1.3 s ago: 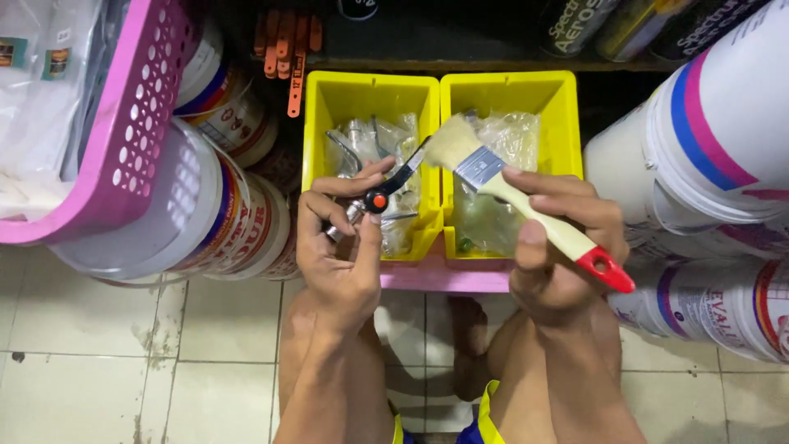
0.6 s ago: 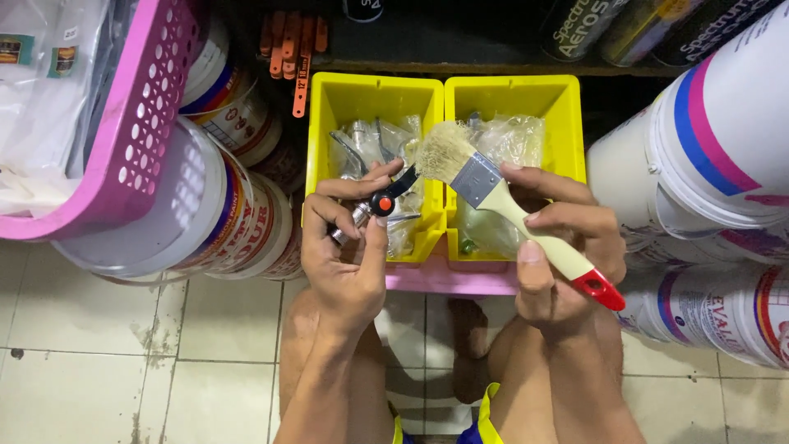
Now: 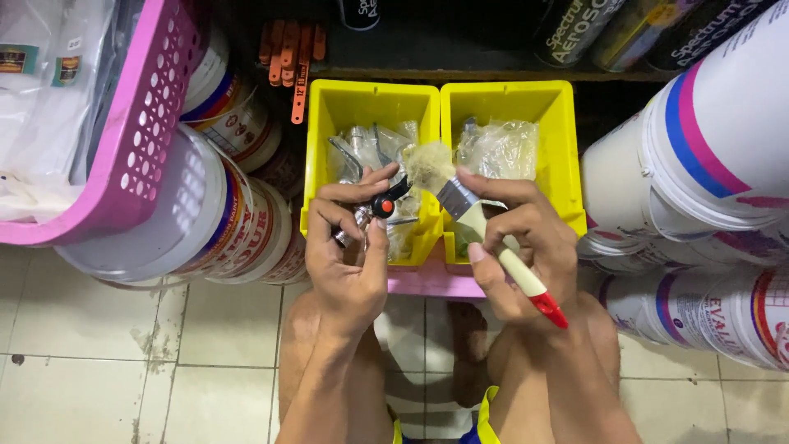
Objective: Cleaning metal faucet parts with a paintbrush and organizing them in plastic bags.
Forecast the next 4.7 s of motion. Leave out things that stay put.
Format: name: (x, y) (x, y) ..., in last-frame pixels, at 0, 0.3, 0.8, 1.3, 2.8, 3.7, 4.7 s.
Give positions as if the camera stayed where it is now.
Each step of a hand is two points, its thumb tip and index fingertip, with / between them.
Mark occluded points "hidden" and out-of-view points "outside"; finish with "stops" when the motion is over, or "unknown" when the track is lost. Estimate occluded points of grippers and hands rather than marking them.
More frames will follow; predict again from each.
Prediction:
metal faucet with black lever handle: (382, 207) (384, 205) (390, 203) (397, 202) (412, 209) (382, 220) (363, 225)
cream paintbrush with red tip: (483, 228) (470, 240) (482, 249) (520, 228) (557, 208) (563, 200) (556, 202)
left hand: (375, 219)/(364, 232) (380, 218)/(369, 232) (386, 216)/(373, 230) (398, 216)/(371, 210) (416, 225)/(374, 192) (362, 225)/(341, 186) (349, 225)/(335, 178)
right hand: (475, 247)/(487, 239) (460, 254)/(470, 246) (467, 256)/(452, 230) (505, 222)/(497, 198) (548, 195)/(536, 183) (564, 188)/(550, 177) (557, 191)/(542, 178)

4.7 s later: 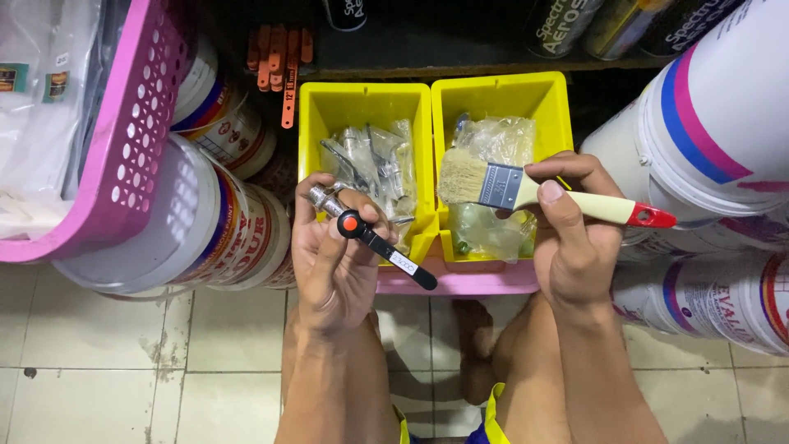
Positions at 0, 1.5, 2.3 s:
metal faucet with black lever handle: (354, 227) (385, 217) (378, 210)
cream paintbrush with red tip: (547, 196) (526, 210) (521, 242)
left hand: (339, 228)/(325, 181) (364, 215)/(357, 176) (357, 201)/(360, 170)
right hand: (548, 185)/(532, 172) (528, 199)/(520, 197) (510, 237)/(501, 236)

